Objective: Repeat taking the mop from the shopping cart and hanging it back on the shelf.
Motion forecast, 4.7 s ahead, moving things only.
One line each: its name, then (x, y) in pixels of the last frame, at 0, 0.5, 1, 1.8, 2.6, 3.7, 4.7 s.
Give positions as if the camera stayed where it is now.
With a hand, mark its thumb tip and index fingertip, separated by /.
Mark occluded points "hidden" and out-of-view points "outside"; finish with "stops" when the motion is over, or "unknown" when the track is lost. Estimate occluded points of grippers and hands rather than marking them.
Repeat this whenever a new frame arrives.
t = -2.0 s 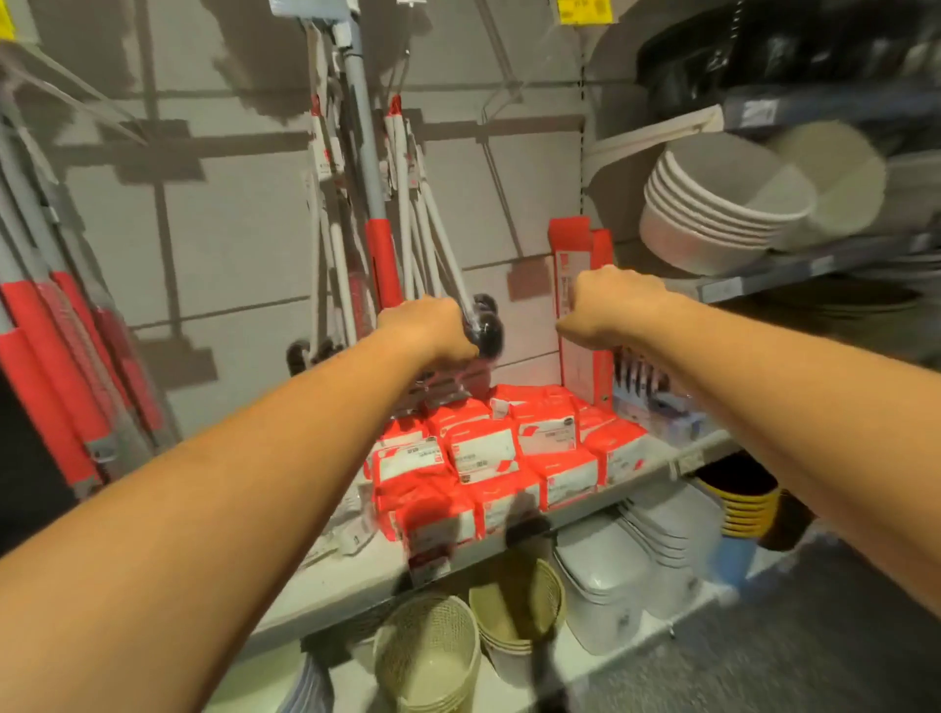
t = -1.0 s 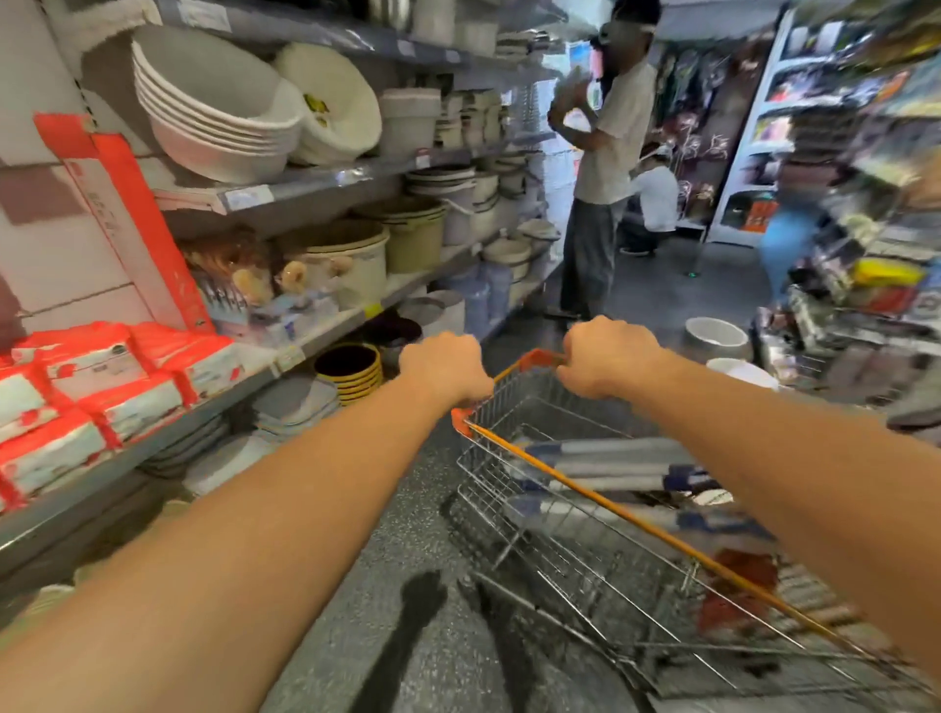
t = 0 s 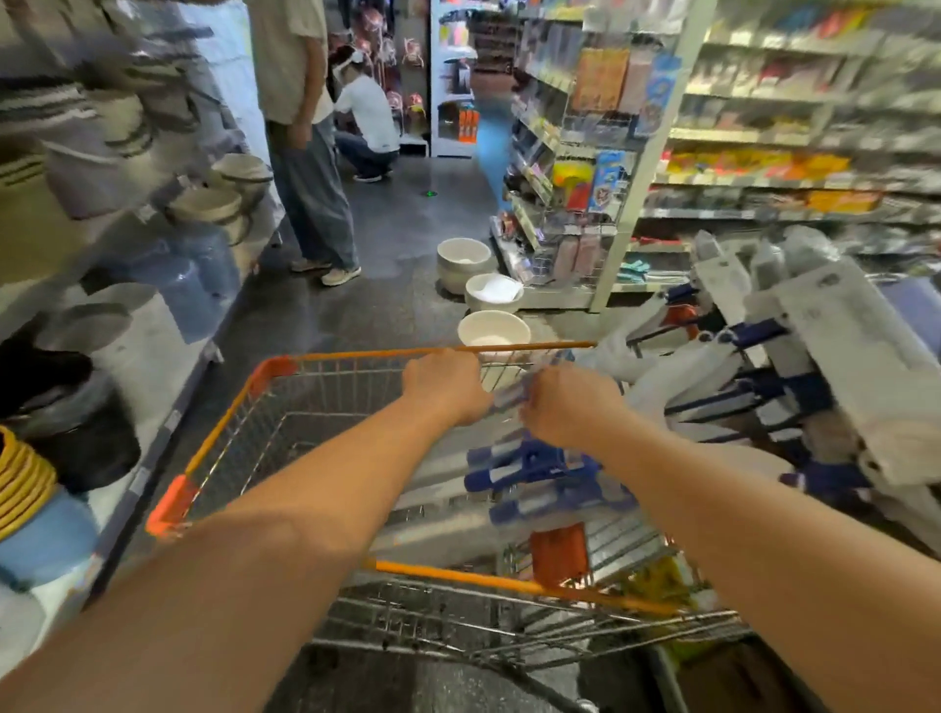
blue and white sponge mop: (532, 468) (532, 468) (581, 445) (567, 464) (462, 207) hidden hidden
left hand: (489, 388)/(471, 383) (600, 406)/(591, 400) (591, 438)/(595, 417) (572, 448)/(564, 456) (458, 184)/(466, 189) unknown
right hand: (523, 394)/(532, 380) (624, 398)/(634, 414) (619, 444)/(628, 449) (584, 463)/(578, 468) (487, 183)/(474, 182) unknown

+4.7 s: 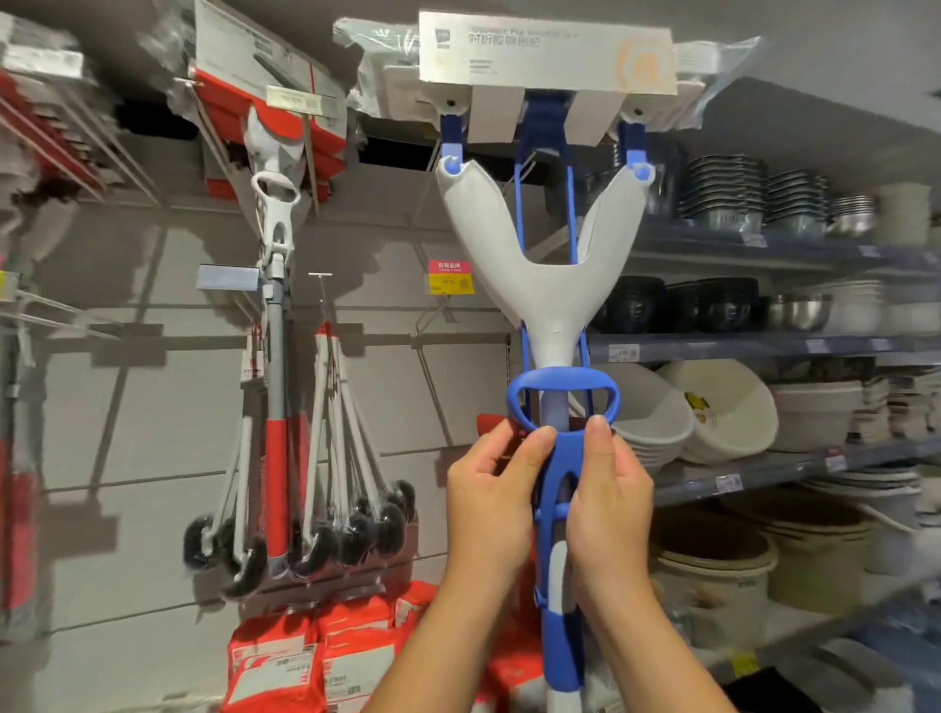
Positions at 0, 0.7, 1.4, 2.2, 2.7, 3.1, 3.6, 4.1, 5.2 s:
blue and white sponge mop: (559, 448) (556, 431) (536, 371) (523, 345) (521, 349) (522, 355) (528, 336) (527, 348) (492, 357)
left hand: (544, 431)/(560, 429) (556, 415)/(567, 398) (535, 354)/(543, 342) (523, 333)/(530, 323) (521, 268)/(512, 270) (507, 261)/(509, 263) (516, 238)/(500, 223) (512, 260)/(500, 247) (476, 285)/(467, 273)
right hand: (593, 419)/(561, 456) (574, 406)/(555, 410) (552, 351)/(534, 353) (539, 327)/(525, 330) (537, 333)/(524, 333) (548, 261)/(546, 262) (555, 239)/(555, 234) (549, 256)/(549, 251) (507, 279)/(509, 279)

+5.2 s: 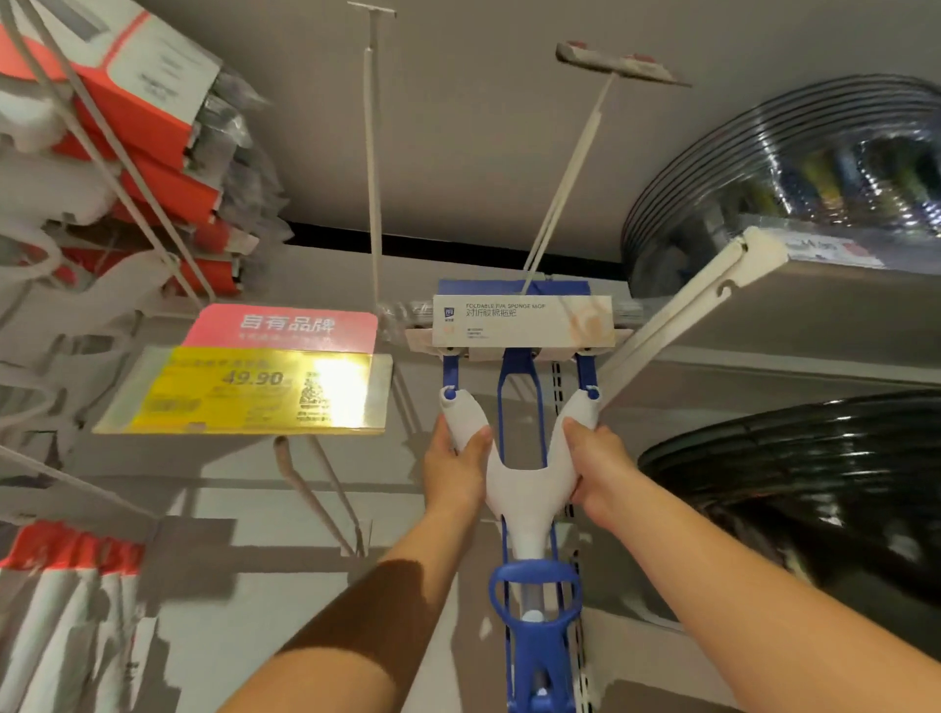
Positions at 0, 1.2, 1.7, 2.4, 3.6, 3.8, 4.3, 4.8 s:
blue and white sponge mop: (537, 625) (518, 632) stops
left hand: (486, 430)/(468, 404) outside outside unknown
right hand: (563, 420)/(568, 422) outside outside unknown

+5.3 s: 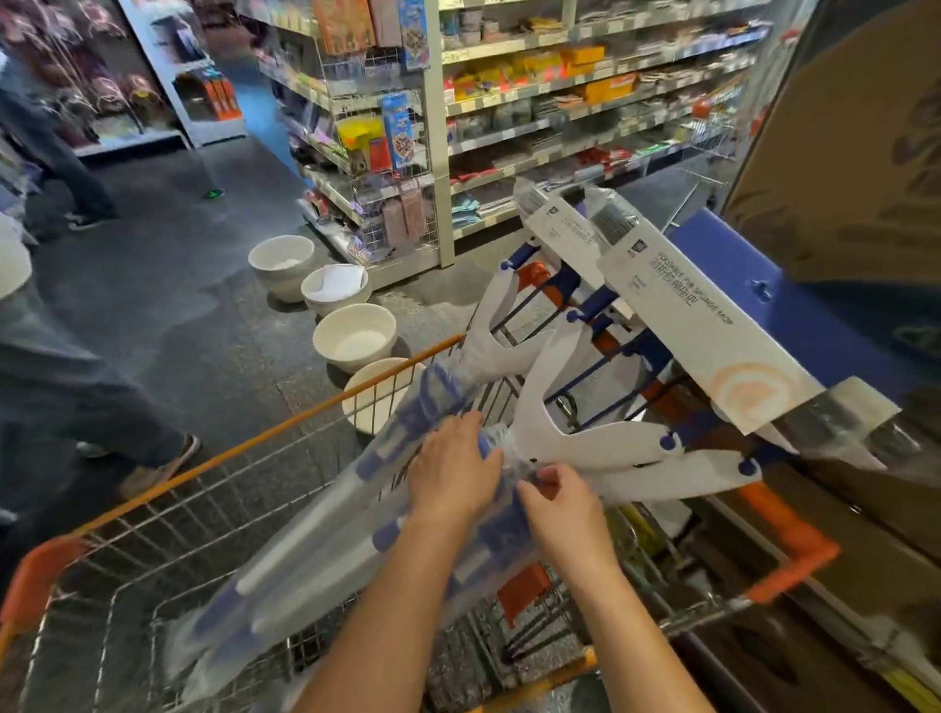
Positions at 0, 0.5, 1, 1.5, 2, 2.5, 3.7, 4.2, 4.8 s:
plastic-wrapped blue and white sponge mop: (500, 485) (364, 443) (403, 443) (52, 351) outside hidden hidden hidden hidden
left hand: (494, 440)/(475, 405) (476, 452)/(479, 430) (479, 452)/(479, 447) (364, 335)/(349, 329) unknown
right hand: (517, 476)/(525, 477) (489, 471)/(509, 473) (482, 469)/(501, 466) (383, 348)/(393, 316) outside unknown

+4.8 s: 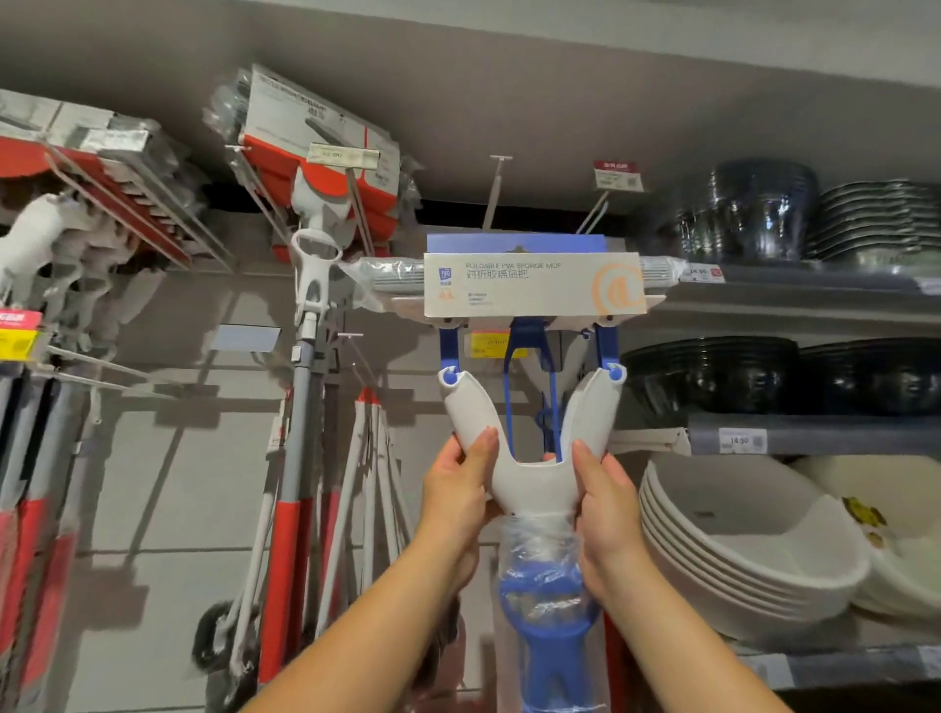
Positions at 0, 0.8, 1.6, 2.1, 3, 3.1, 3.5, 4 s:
plastic-wrapped blue and white sponge mop: (550, 617) (615, 473) (613, 412) (609, 418) (560, 425) (562, 427) (562, 429) (564, 442)
left hand: (493, 429)/(502, 426) (583, 353)/(585, 351) (589, 306)/(591, 309) (576, 324)/(579, 330) (541, 343)/(528, 339) (541, 351)/(527, 343) (531, 395)/(528, 384) (533, 466)/(527, 460)
right hand: (572, 441)/(559, 436) (636, 367)/(623, 366) (630, 318)/(625, 324) (618, 330)/(614, 337) (574, 353)/(571, 358) (576, 356)/(572, 361) (573, 388)/(569, 388) (566, 454)/(574, 461)

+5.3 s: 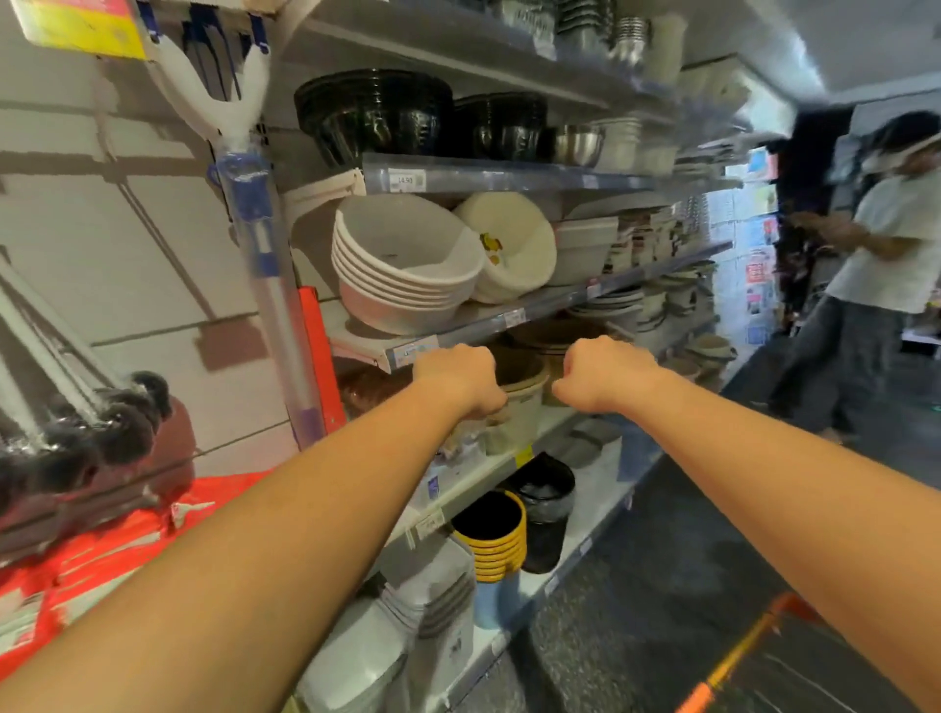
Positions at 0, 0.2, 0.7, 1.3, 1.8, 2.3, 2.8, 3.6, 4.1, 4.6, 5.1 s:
left hand: (497, 391)/(483, 386) (561, 437)/(546, 428) outside/(821, 707) outside unknown
right hand: (555, 382)/(567, 381) (632, 440)/(662, 452) outside unknown

